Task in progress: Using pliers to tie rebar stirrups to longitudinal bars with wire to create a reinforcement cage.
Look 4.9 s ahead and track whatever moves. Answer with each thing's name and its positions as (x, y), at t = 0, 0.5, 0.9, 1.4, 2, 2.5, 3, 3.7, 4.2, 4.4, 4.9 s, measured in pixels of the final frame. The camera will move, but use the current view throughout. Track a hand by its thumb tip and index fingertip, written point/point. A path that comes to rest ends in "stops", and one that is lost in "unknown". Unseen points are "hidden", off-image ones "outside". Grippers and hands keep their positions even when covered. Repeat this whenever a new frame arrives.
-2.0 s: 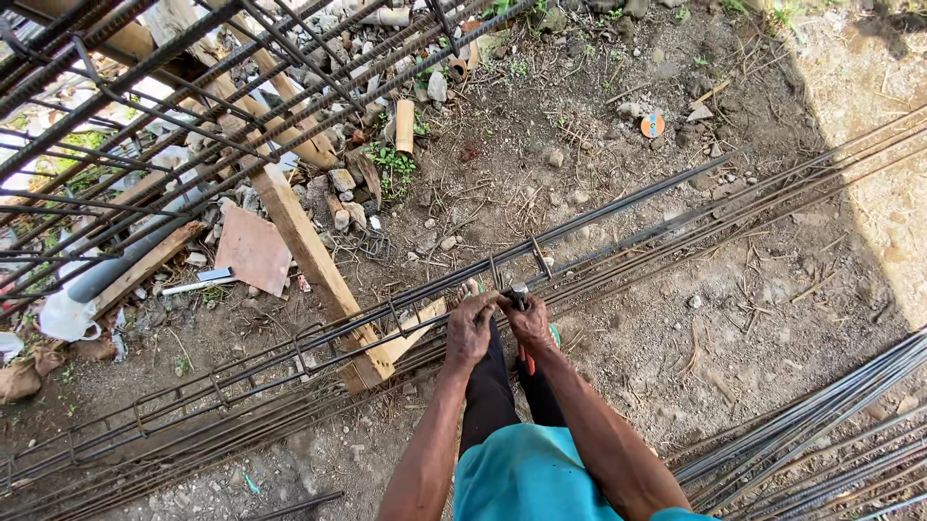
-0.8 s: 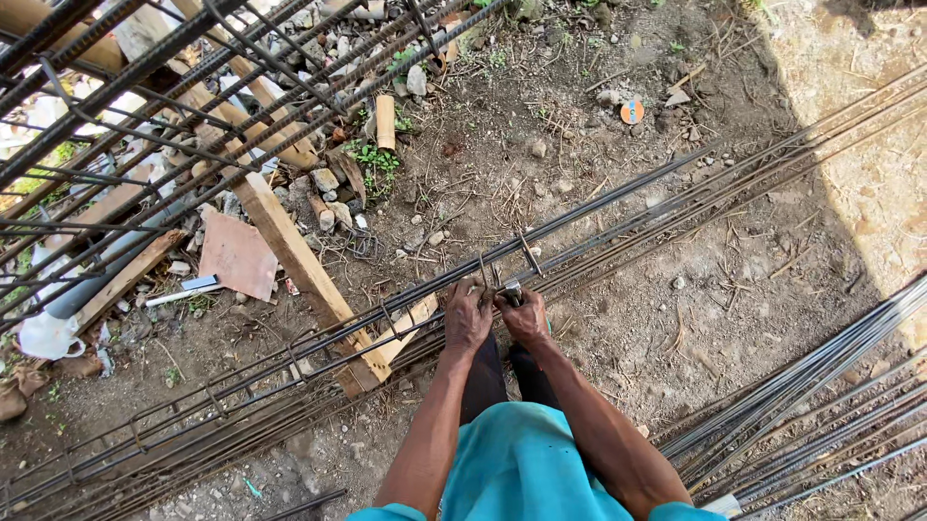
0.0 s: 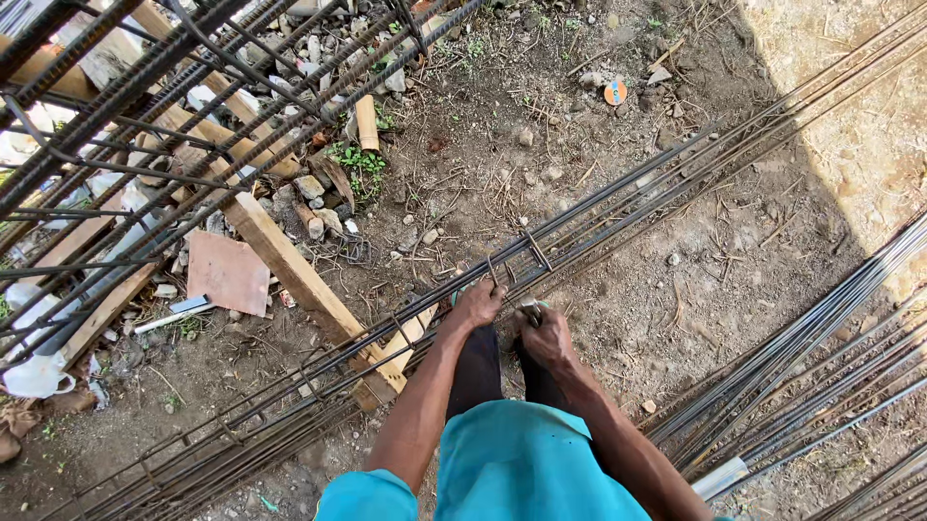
red-handled pliers: (536, 318) (540, 328) (546, 371) (534, 360) (537, 355) (547, 364) (547, 368) (583, 351) (626, 377) (656, 375) (882, 417)
thin tie wire: (500, 289) (502, 293) (500, 291) (503, 315) (503, 310) hidden hidden hidden hidden (627, 385) (665, 438)
left hand: (508, 294)/(499, 307) (504, 296)/(497, 309) (507, 298)/(503, 316) (500, 328)/(497, 319) (500, 330)/(497, 321) (538, 306)/(536, 317) (547, 315)/(547, 335) (563, 328)/(577, 327) (601, 352)/(602, 353) (628, 380)/(617, 390) (644, 458)/(637, 454)
right hand: (517, 320)/(517, 319) (521, 301)/(526, 300) (523, 332)/(525, 334) (525, 360)/(518, 346) (523, 363)/(515, 340) (534, 390)/(527, 386) (536, 400)/(533, 380) (584, 395)/(588, 366) (627, 421)/(615, 361) (650, 428)/(639, 361) (849, 429)/(852, 411)

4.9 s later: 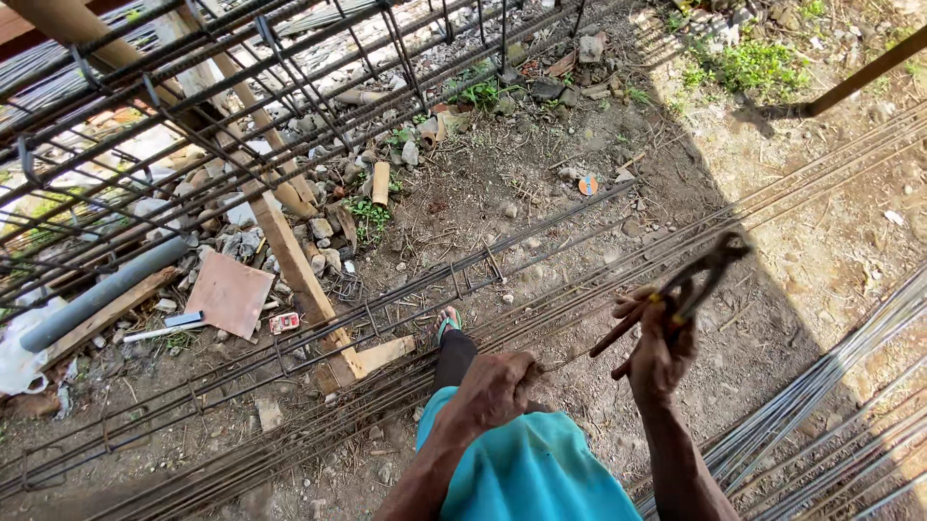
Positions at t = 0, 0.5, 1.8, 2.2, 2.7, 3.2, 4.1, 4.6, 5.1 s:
red-handled pliers: (674, 301) (653, 275) (487, 295) (525, 315) (527, 297) (491, 268) (448, 245) (455, 239) (464, 264)
thin tie wire: (558, 366) (511, 337) (453, 301) (441, 262) (442, 256) (444, 242) (429, 246) (427, 245) (422, 241)
left hand: (540, 380)/(537, 383) (509, 349)/(509, 354) (457, 293)/(457, 321) (442, 270)/(443, 275) (441, 261)/(437, 262) (441, 247)/(452, 238) (430, 241)/(432, 235) (430, 234)/(430, 235) (423, 228)/(424, 230)
right hand: (657, 312)/(657, 300) (635, 282)/(630, 286) (451, 306)/(462, 306) (509, 322)/(495, 306) (498, 303)/(497, 293) (465, 262)/(464, 259) (435, 254)/(442, 250) (443, 249)/(448, 251) (434, 251)/(450, 254)

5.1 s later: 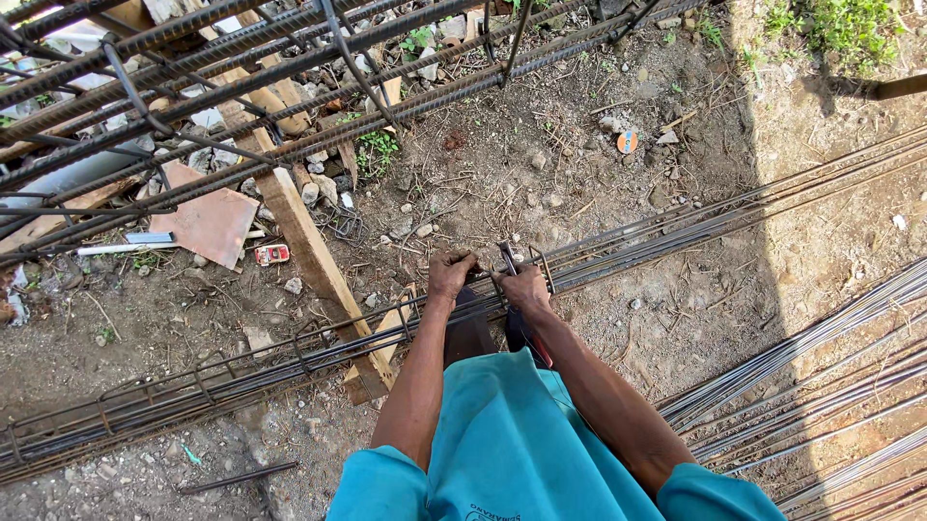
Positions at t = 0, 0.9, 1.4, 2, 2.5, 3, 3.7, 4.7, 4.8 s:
red-handled pliers: (521, 297) (512, 299) (513, 288) (511, 272) (508, 267) (504, 264) (499, 261) (524, 280) (532, 282)
left hand: (483, 255)/(482, 254) (497, 265)/(501, 260) (502, 275)/(502, 276) (500, 273)/(497, 278) (505, 270)/(476, 255) (500, 262)/(479, 256) (498, 270)/(491, 267) (489, 284)/(492, 272) (486, 288)/(491, 279)

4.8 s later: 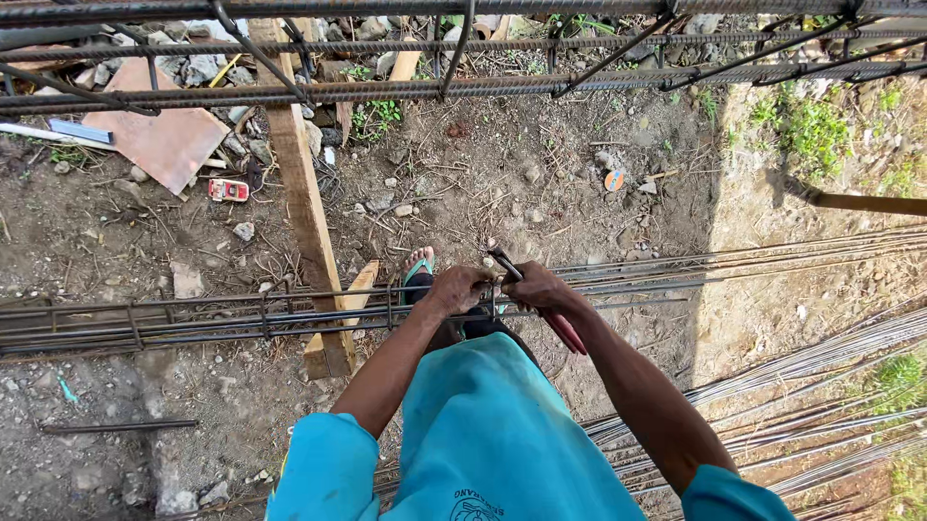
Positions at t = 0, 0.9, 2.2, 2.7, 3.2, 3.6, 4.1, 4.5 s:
red-handled pliers: (536, 298) (489, 234) (559, 247) (562, 274) (544, 260) (553, 258) (548, 254) (555, 240)
thin tie wire: (492, 282) (480, 258) (491, 257) (524, 255) hidden hidden hidden hidden
left hand: (490, 293)/(494, 285) (498, 298)/(490, 286) (493, 261)/(494, 274) (512, 294)/(518, 278) (535, 288)/(528, 262) (536, 279)/(533, 258) (541, 271)/(528, 242) (552, 272)/(538, 245)
right hand: (506, 296)/(507, 297) (488, 260)/(488, 258) (567, 281)/(552, 274) (561, 298)/(562, 293) (564, 277)/(553, 243) (569, 267)/(584, 266) (564, 268)/(596, 272) (583, 252)/(566, 223)

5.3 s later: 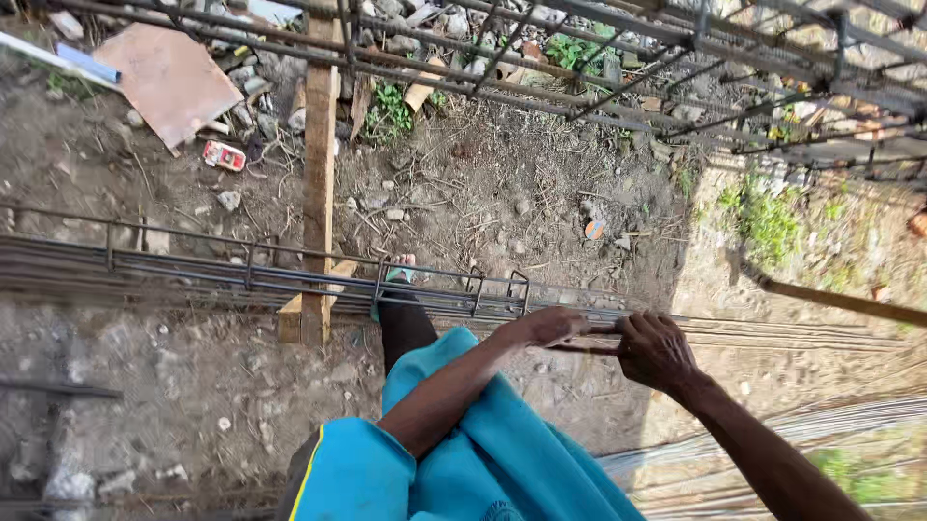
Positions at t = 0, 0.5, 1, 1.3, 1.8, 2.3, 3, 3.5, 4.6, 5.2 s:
red-handled pliers: (597, 337) (612, 480) (637, 468) (793, 512) outside outside outside outside (618, 477) (626, 460)
thin tie wire: hidden hidden hidden hidden outside outside outside (636, 517) (575, 439) (547, 314)
left hand: (595, 328)/(590, 338) (604, 477)/(590, 466) outside/(580, 512) (491, 450)/(492, 454) outside outside outside outside/(616, 515) (568, 441)/(573, 437) (553, 320)/(544, 321)
right hand: (626, 353)/(624, 341) (623, 504)/(596, 483) (634, 493)/(628, 488) outside outside outside outside outside (594, 480)/(588, 464) (617, 457)/(610, 453)

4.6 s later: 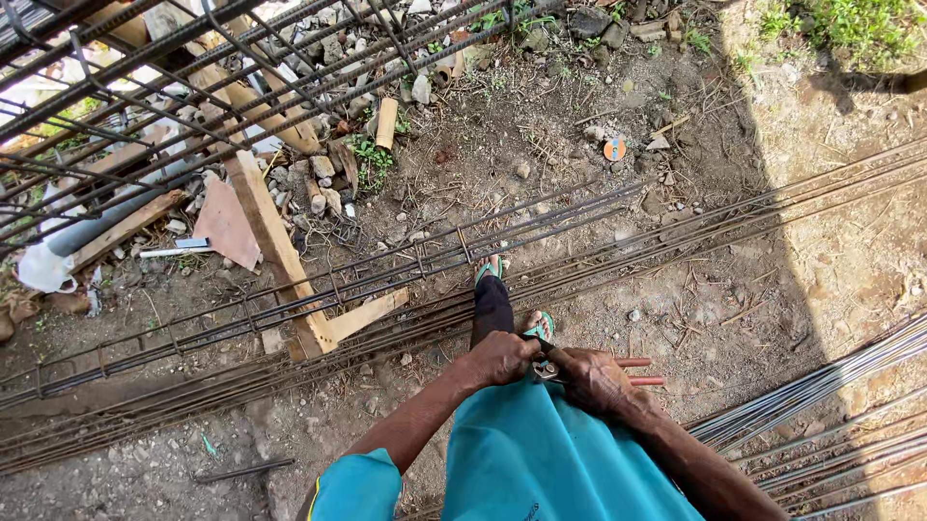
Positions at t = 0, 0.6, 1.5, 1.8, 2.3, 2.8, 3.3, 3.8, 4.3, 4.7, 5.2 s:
red-handled pliers: (594, 372) (611, 354) (621, 319) (601, 298) (610, 333) (555, 312) (560, 290) (542, 293) (546, 284) (546, 276) (547, 268)
thin tie wire: (539, 352) (472, 249) (519, 241) (521, 254) (520, 263) (514, 259) (518, 258) (513, 259) (524, 256) stops
left hand: (527, 356)/(541, 352) (479, 251)/(474, 257) (527, 234)/(518, 246) (534, 264)/(515, 255) (538, 278)/(520, 263) (516, 259)/(515, 266) (519, 247)/(512, 248) (512, 249)/(509, 250) (525, 261)/(526, 257) stops
right hand: (568, 384)/(553, 369) (596, 353)/(594, 354) (609, 325)/(609, 327) (591, 294)/(587, 296) (590, 310)/(586, 310) (536, 290)/(536, 286) (535, 293)/(529, 267) (522, 264)/(527, 273) (527, 259)/(530, 266) (533, 267)/(532, 271) (525, 264)/(526, 268)

